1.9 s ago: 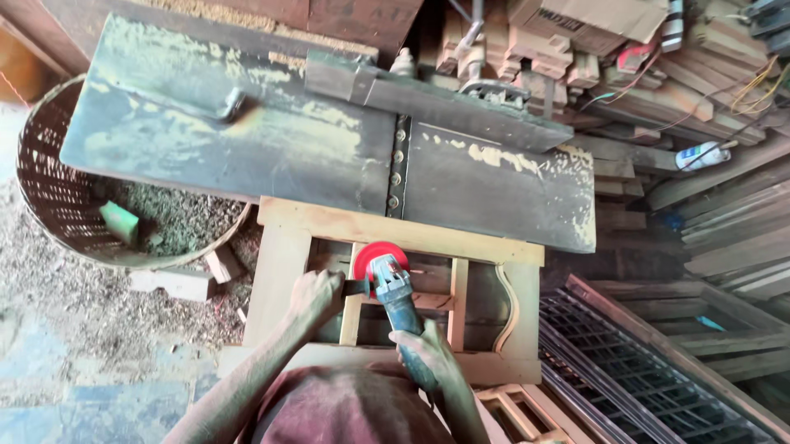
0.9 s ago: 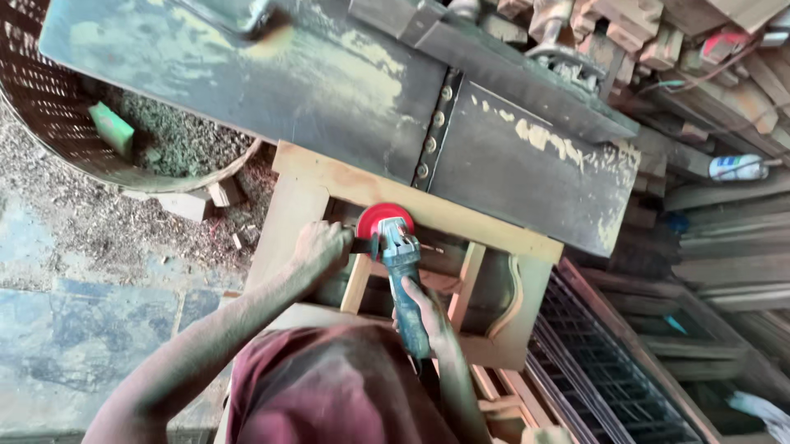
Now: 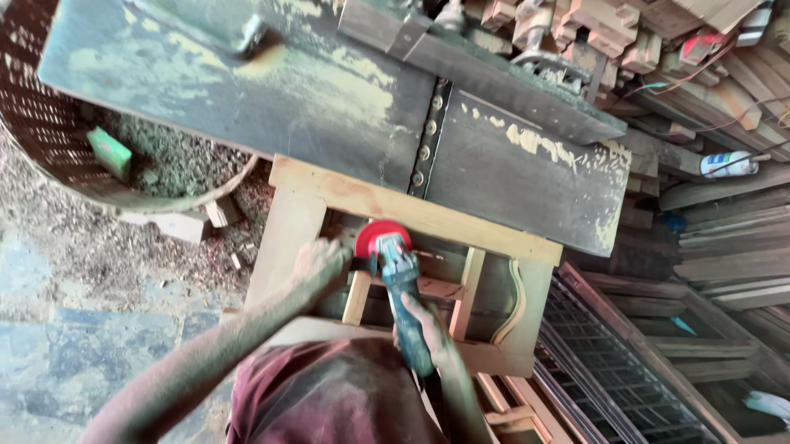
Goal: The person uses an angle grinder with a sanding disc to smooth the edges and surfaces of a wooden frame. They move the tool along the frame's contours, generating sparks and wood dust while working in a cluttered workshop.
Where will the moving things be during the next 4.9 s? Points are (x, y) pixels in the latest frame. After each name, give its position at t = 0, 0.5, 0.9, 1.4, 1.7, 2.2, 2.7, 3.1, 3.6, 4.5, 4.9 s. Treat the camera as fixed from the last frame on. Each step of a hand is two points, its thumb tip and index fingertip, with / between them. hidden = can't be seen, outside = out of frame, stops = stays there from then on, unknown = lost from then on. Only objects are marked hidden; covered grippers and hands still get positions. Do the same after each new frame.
angle grinder with red disc: (400, 279) (398, 276) (407, 286) (402, 280) (399, 277) (395, 264) (382, 253) (399, 272) (393, 262) (397, 243) (403, 239)
left hand: (344, 263)/(340, 261) (339, 259)/(337, 259) (346, 267)/(343, 268) (343, 253)/(340, 256) (338, 255)/(336, 256) (338, 260)/(336, 259) (318, 247)/(319, 245) (337, 255)/(332, 257) (330, 256)/(330, 244) (339, 238)/(335, 236) (338, 234)/(337, 220)
right hand: (406, 295)/(399, 313) (407, 290)/(397, 310) (413, 300)/(406, 314) (408, 288)/(398, 306) (404, 286)/(395, 301) (403, 290)/(395, 309) (394, 276)/(386, 294) (405, 291)/(396, 311) (403, 283)/(393, 306) (406, 272)/(396, 296) (409, 255)/(402, 271)

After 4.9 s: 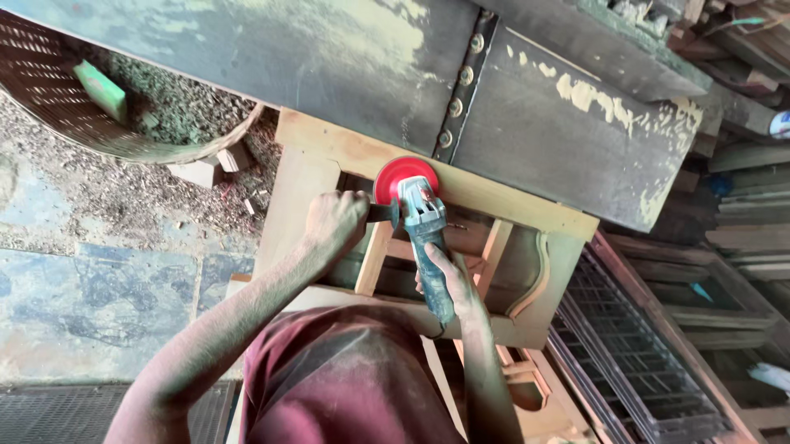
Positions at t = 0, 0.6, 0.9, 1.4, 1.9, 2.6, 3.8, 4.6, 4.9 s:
angle grinder with red disc: (423, 224) (363, 200) (456, 224) (419, 209) (413, 218) (421, 239) (401, 293) (385, 328) (380, 342)
left hand: (353, 213)/(351, 197) (285, 189)/(277, 195) (386, 211)/(384, 213) (346, 209)/(342, 206) (339, 208)/(335, 208) (354, 219)/(348, 223) (335, 269)/(328, 271) (319, 307)/(313, 308) (318, 323)/(310, 323)
right hand: (429, 247)/(420, 260) (373, 217)/(376, 236) (461, 242)/(449, 254) (425, 230)/(418, 241) (419, 239)/(414, 252) (431, 261)/(420, 277) (405, 317)/(395, 329) (390, 358)/(382, 364) (386, 370)/(379, 376)

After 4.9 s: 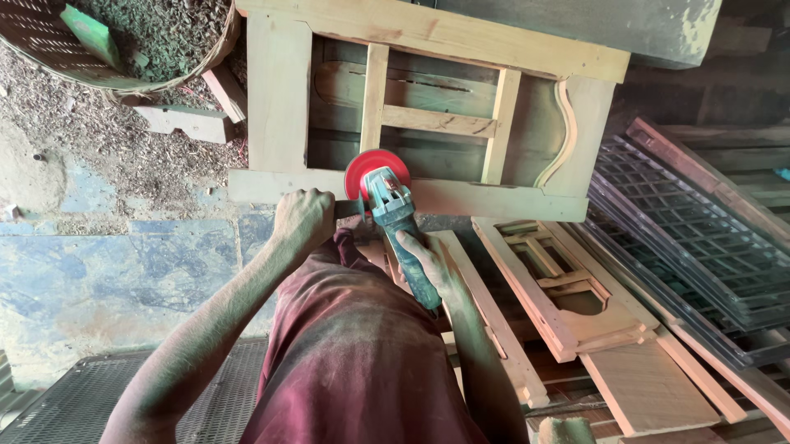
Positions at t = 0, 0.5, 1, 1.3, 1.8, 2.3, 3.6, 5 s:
angle grinder with red disc: (395, 216) (404, 225) (393, 222) (398, 231) (400, 226) (396, 221) (403, 158) (405, 176)
left hand: (328, 208)/(321, 210) (339, 223)/(334, 223) (326, 217)/(322, 221) (334, 225)/(324, 230) (335, 224)/(327, 225) (327, 216)/(322, 218) (332, 150)/(329, 152) (332, 171)/(328, 174)
right hand: (403, 235)/(400, 253) (413, 250)/(412, 267) (404, 252)/(404, 263) (404, 255)/(405, 270) (406, 252)/(406, 267) (404, 244)/(402, 260) (411, 174)/(408, 198) (413, 192)/(411, 213)

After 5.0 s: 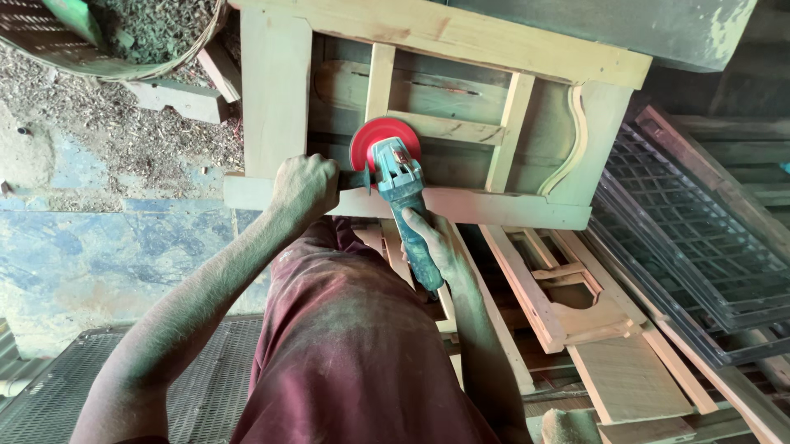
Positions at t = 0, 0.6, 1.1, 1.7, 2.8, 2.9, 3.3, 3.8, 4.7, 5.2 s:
angle grinder with red disc: (401, 190) (394, 236) (394, 236) (400, 243) (401, 216) (400, 214) (405, 199) (408, 167) (416, 130) (414, 119)
left hand: (326, 180)/(322, 183) (330, 232)/(320, 233) (326, 232)/(319, 238) (337, 244)/(326, 241) (337, 218)/(326, 215) (340, 216)/(325, 213) (330, 198)/(327, 200) (334, 164)/(329, 169) (340, 127)/(337, 131) (341, 115)/(336, 117)
right hand: (408, 211)/(405, 228) (402, 262)/(401, 278) (402, 264)/(401, 277) (406, 268)/(406, 279) (411, 239)/(408, 259) (411, 237)/(408, 255) (414, 219)/(409, 230) (418, 186)/(414, 209) (425, 149)/(419, 173) (424, 136)/(417, 163)

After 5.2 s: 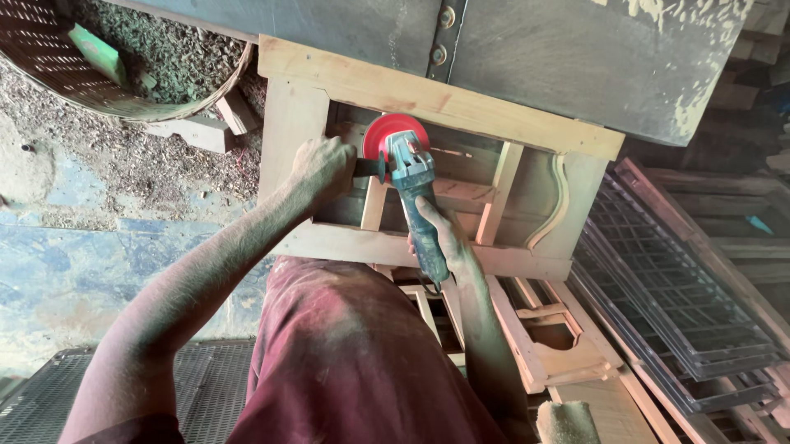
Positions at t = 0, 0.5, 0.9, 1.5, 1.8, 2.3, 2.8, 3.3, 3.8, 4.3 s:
angle grinder with red disc: (412, 180) (406, 195) (404, 236) (404, 180) (407, 192) (406, 174) (406, 213) (397, 281) (390, 293) (392, 277)
left hand: (344, 170)/(339, 171) (335, 183)/(334, 185) (336, 216)/(330, 222) (332, 168)/(330, 166) (334, 184)/(331, 182) (333, 164)/(331, 162) (331, 198)/(328, 199) (334, 275)/(326, 272) (330, 289)/(320, 285) (326, 271)/(320, 269)
right hand: (421, 201)/(413, 221) (415, 217)/(406, 237) (411, 256)/(403, 273) (415, 202)/(405, 223) (415, 215)/(407, 237) (416, 200)/(407, 220) (413, 237)/(406, 254) (407, 307)/(403, 318) (400, 321)/(393, 332) (400, 308)/(397, 317)

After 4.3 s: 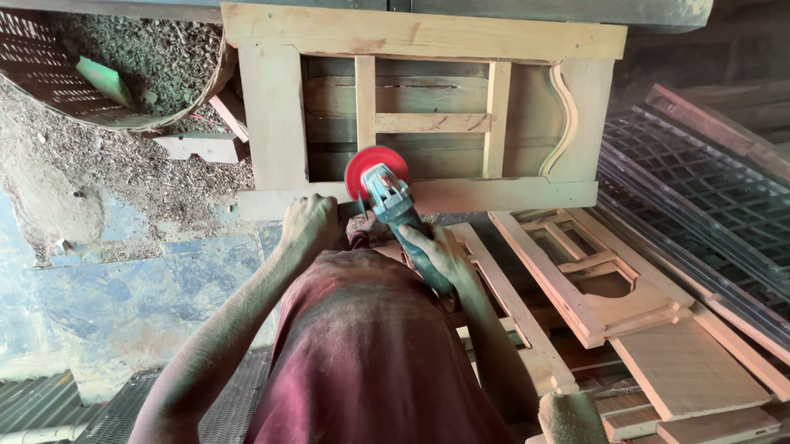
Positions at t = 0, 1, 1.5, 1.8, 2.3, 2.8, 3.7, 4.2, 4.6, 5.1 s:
angle grinder with red disc: (395, 210) (439, 163) (445, 159) (500, 167) (439, 151) (484, 155) (517, 157) (407, 142) (503, 150) (430, 152)
left hand: (332, 219)/(326, 219) (373, 170)/(370, 173) (381, 177)/(378, 181) (433, 181)/(432, 181) (378, 178)/(376, 182) (420, 173)/(418, 177) (449, 161)/(445, 164) (347, 167)/(341, 173) (435, 157)/(433, 159) (367, 174)/(365, 181)
right hand: (404, 231)/(408, 248) (451, 179)/(451, 198) (464, 171)/(465, 194) (510, 174)/(505, 194) (460, 164)/(470, 186) (501, 164)/(501, 186) (526, 165)/(519, 185) (426, 157)/(440, 184) (516, 165)/(511, 186) (452, 168)/(461, 190)

